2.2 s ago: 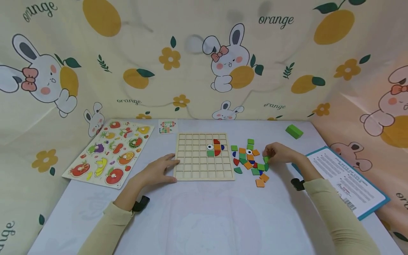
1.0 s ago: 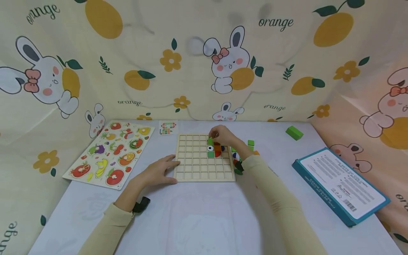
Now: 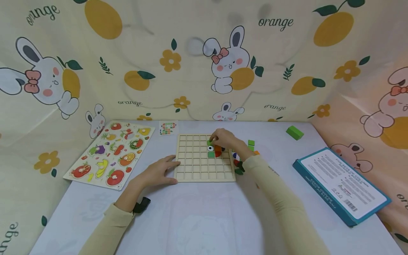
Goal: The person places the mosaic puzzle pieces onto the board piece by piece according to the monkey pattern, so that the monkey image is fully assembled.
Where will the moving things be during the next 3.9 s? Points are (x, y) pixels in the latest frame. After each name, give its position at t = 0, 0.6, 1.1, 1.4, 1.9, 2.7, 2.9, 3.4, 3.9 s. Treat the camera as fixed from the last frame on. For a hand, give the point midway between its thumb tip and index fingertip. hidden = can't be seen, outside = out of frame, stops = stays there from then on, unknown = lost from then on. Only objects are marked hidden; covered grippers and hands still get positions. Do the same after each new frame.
light green square tile: (262, 168) (262, 168) (261, 167) (262, 168) (262, 168) (210, 142) (205, 142) stops
right hand: (214, 142) (248, 158) (265, 167) (266, 168) (265, 166) (216, 140) (210, 139) stops

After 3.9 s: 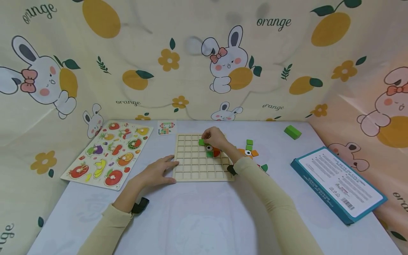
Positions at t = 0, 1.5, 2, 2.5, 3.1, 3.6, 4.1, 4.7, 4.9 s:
light green square tile: (249, 142) (249, 142) (250, 142) (249, 142) (208, 138) (195, 141) stops
right hand: (207, 140) (248, 136) (254, 141) (251, 140) (213, 136) (198, 139) stops

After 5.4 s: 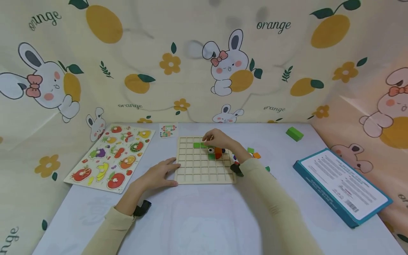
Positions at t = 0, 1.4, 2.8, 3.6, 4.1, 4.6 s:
red quarter-circle tile: hidden (258, 168) (201, 144) (189, 144) stops
right hand: (208, 143) (262, 169) (204, 141) (193, 142) (194, 144) (195, 145)

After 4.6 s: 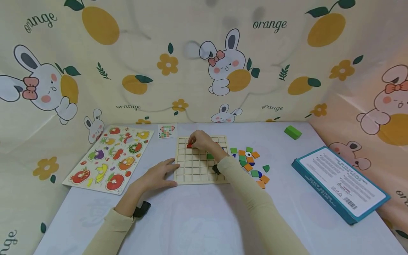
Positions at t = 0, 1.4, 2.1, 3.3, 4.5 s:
orange square tile: (261, 184) hidden hidden (223, 167) (189, 150)
right hand: (194, 145) (189, 155) (226, 154) (225, 167) (192, 150)

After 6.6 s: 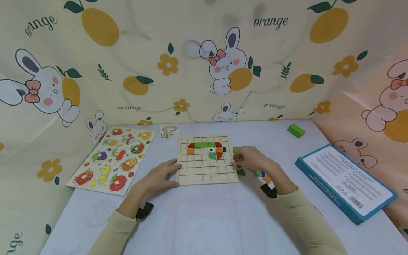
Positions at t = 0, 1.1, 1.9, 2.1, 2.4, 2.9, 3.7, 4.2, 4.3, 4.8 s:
blue semicircle tile: (263, 174) (262, 172) (207, 150) (195, 148) (185, 151) stops
right hand: (237, 163) (263, 172) (211, 149) (199, 146) (190, 149) (188, 150) (188, 159) (213, 155) (223, 154) (255, 154)

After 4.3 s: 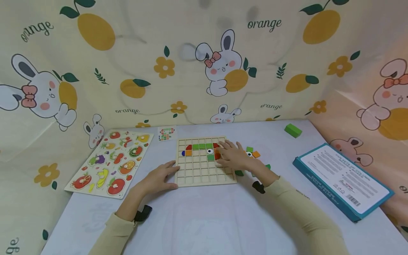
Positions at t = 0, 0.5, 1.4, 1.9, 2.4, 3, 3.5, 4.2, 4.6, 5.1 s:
white eye tile: (249, 154) (250, 154) (236, 147) (202, 149) (195, 152) stops
right hand: (221, 155) (253, 155) (238, 148) (204, 148) (198, 152) (199, 156) (199, 161) (241, 153) (249, 163) (239, 165)

